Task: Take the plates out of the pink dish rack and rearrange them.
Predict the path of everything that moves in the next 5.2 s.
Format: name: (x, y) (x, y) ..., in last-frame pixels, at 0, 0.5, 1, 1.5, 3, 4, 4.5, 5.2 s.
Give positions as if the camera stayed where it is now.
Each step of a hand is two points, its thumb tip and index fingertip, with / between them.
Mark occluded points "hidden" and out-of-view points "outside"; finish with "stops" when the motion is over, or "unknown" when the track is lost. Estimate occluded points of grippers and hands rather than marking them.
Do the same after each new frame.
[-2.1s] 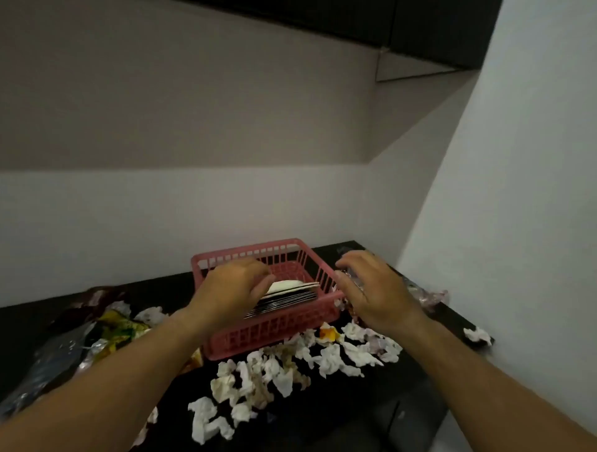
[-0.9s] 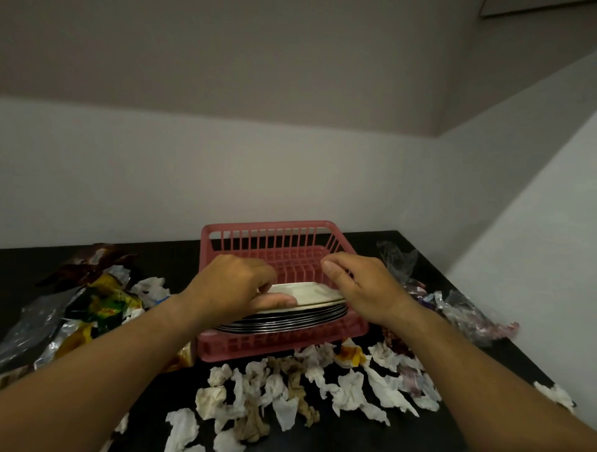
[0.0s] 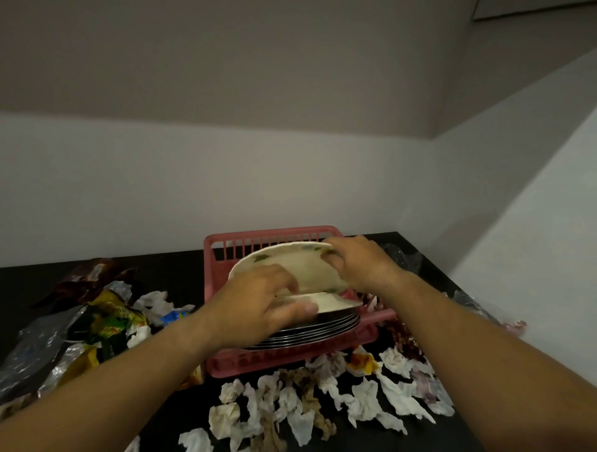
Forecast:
white plate with leaf pattern: (289, 267) (300, 263) (340, 239) (339, 251) (362, 262) (361, 254) stops
white plate with leaf pattern: (322, 302) (316, 302) (312, 251) (266, 278) (264, 270) (243, 244) (247, 242) (330, 259)
steel plate: hidden hidden hidden (256, 283) (258, 301) (230, 292) (230, 291) (248, 279)
left hand: (314, 303)/(301, 292) (276, 321)/(283, 297) (268, 220)/(279, 212) (241, 228)/(254, 231) (251, 230)/(236, 204) (244, 229)/(237, 204) (234, 228)/(232, 215) (238, 225)/(235, 211)
right hand: (322, 251)/(318, 253) (335, 247)/(336, 253) (363, 228)/(359, 237) (365, 245)/(360, 243) (378, 271)/(382, 257) (253, 265)/(251, 244) (271, 237)/(266, 220) (353, 261)/(350, 245)

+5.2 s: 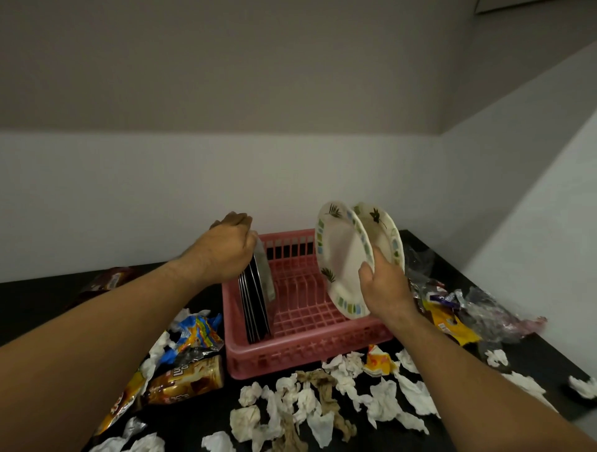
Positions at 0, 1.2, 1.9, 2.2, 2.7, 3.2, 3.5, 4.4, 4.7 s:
steel plate: (263, 282) (254, 269) (305, 218) (317, 258) (319, 270) (299, 255) stops
steel plate: hidden hidden (259, 290) (259, 291) (260, 281) (261, 281) (255, 258) (257, 269) (273, 246)
left hand: (250, 230)/(245, 216) (251, 232)/(260, 217) (237, 260)/(231, 267) (252, 243)/(252, 228) (243, 225)/(252, 212) (245, 225)/(250, 217) (246, 226)/(249, 215) (246, 228)/(247, 217) (247, 230)/(241, 215)
right hand: (365, 262)/(362, 246) (266, 277)/(263, 267) (341, 217)/(333, 195) (343, 256)/(340, 229) (344, 269)/(343, 245) (269, 265)/(275, 243) (249, 282)/(255, 258) (264, 273)/(265, 249) (299, 241)/(298, 229)

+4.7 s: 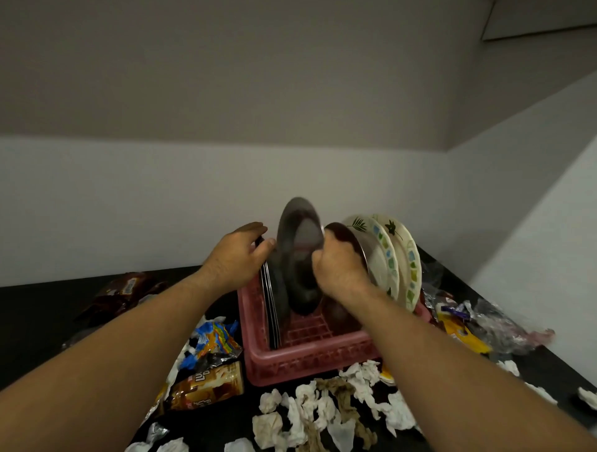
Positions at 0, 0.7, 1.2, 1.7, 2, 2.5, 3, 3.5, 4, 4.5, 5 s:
steel plate: (300, 254) (320, 244) (324, 269) (329, 279) (318, 247) stops
steel plate: (277, 300) (281, 294) (282, 295) (281, 295) (281, 293) (283, 288) (291, 276) (294, 273) (304, 282) (305, 247) (305, 247)
left hand: (273, 238)/(265, 223) (267, 235)/(268, 222) (265, 236)/(267, 223) (266, 237)/(266, 223) (264, 236)/(269, 222) (276, 237)/(276, 228) (268, 241)/(263, 245) (263, 244)/(264, 261) (266, 239)/(257, 219) (260, 235)/(258, 218) (267, 239)/(261, 221)
right hand: (322, 250)/(320, 238) (338, 260)/(337, 227) (343, 273)/(342, 245) (344, 289)/(346, 268) (333, 245)/(343, 220) (278, 275)/(277, 264) (306, 272)/(306, 245) (312, 281)/(307, 244) (318, 259)/(319, 232) (311, 256)/(322, 244) (266, 268)/(271, 262)

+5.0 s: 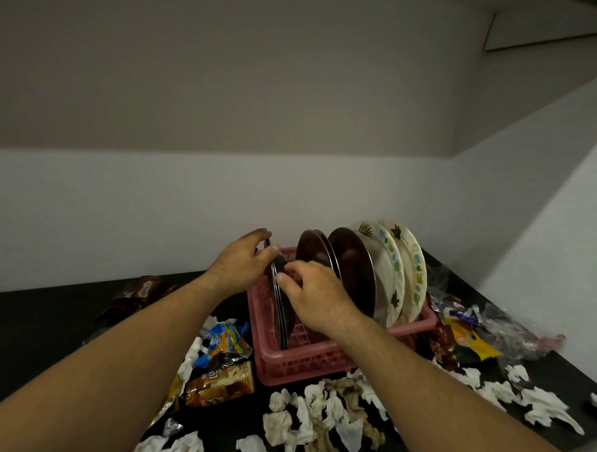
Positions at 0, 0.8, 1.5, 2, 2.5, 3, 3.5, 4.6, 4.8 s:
steel plate: (284, 298) (281, 287) (293, 251) (293, 287) (297, 292) (296, 327) stops
steel plate: hidden hidden (269, 250) (261, 255) (268, 263) (266, 248) (268, 260) (285, 269) (282, 271)
steel plate: hidden hidden (262, 252) (255, 257) (262, 266) (257, 255) (257, 264) (252, 259) (253, 260)
left hand: (277, 242)/(271, 226) (273, 244)/(267, 229) (252, 190)/(247, 170) (243, 197)/(240, 178) (249, 201)/(248, 186) (249, 205)/(233, 185) (237, 189)/(248, 192) (227, 192)/(236, 185) (227, 193)/(236, 186)
right hand: (276, 270)/(280, 264) (294, 278)/(298, 260) (313, 239)/(311, 223) (311, 280)/(305, 248) (291, 253)/(303, 250) (252, 283)/(265, 242) (268, 259)/(266, 230) (286, 255)/(285, 250) (282, 255)/(282, 252)

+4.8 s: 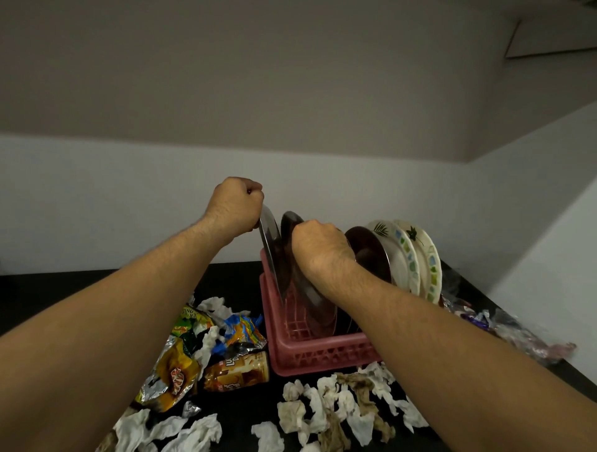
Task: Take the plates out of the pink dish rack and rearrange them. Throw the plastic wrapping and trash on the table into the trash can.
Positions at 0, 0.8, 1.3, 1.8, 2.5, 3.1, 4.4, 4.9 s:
steel plate: (300, 266) (308, 284) (312, 284) (312, 284) (312, 284) (312, 284) (312, 284) hidden
steel plate: (274, 253) (280, 258) (297, 261) (298, 282) (303, 285) (316, 285) (381, 294) hidden
left hand: (254, 187)/(261, 181) (264, 194)/(264, 181) (288, 203)/(287, 192) (296, 229)/(305, 236) (303, 246)/(296, 231) (308, 250)/(307, 264) (553, 326)/(535, 317) (481, 271)/(455, 248)
right hand: (304, 250)/(304, 247) (317, 260)/(312, 245) (316, 259)/(308, 245) (318, 267)/(313, 237) (328, 269)/(319, 255) (362, 274)/(350, 263) (561, 355)/(545, 340) (544, 313)/(529, 302)

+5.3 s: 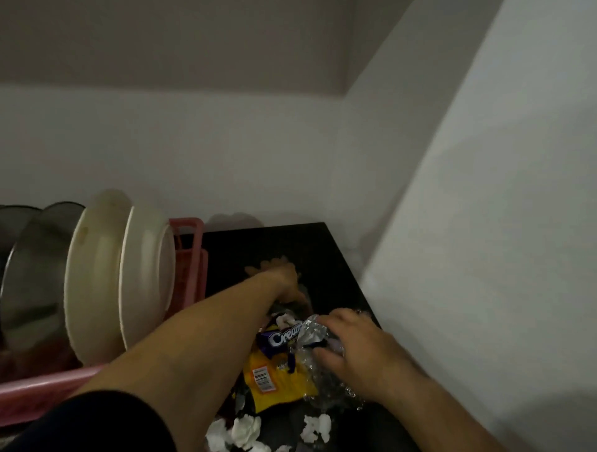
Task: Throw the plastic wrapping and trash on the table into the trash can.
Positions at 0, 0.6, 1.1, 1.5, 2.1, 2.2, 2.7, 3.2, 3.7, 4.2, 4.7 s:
small clear plastic wrapper: (297, 300) (303, 274) (277, 259) (275, 259) (292, 270) (292, 272) hidden hidden hidden hidden hidden
crumpled clear pinkish plastic wrap: (334, 368) (338, 375) (338, 375) (348, 367) (330, 362) (334, 355) (333, 293) (353, 311) (315, 330) outside hidden
left hand: (304, 305)/(288, 269) (314, 275)/(303, 264) (292, 230)/(276, 212) (256, 222)/(268, 226) (288, 266)/(306, 252) (288, 267)/(303, 264) (298, 247)/(277, 291) (286, 281)/(284, 292) (230, 307)/(211, 345) outside outside
right hand: (311, 343)/(310, 309) (320, 320)/(324, 286) (289, 313)/(297, 289) (335, 338)/(334, 304) (335, 362)/(333, 343) (342, 353)/(340, 343) (330, 291)/(346, 313) (355, 310)/(343, 296) (304, 314)/(306, 344) outside outside

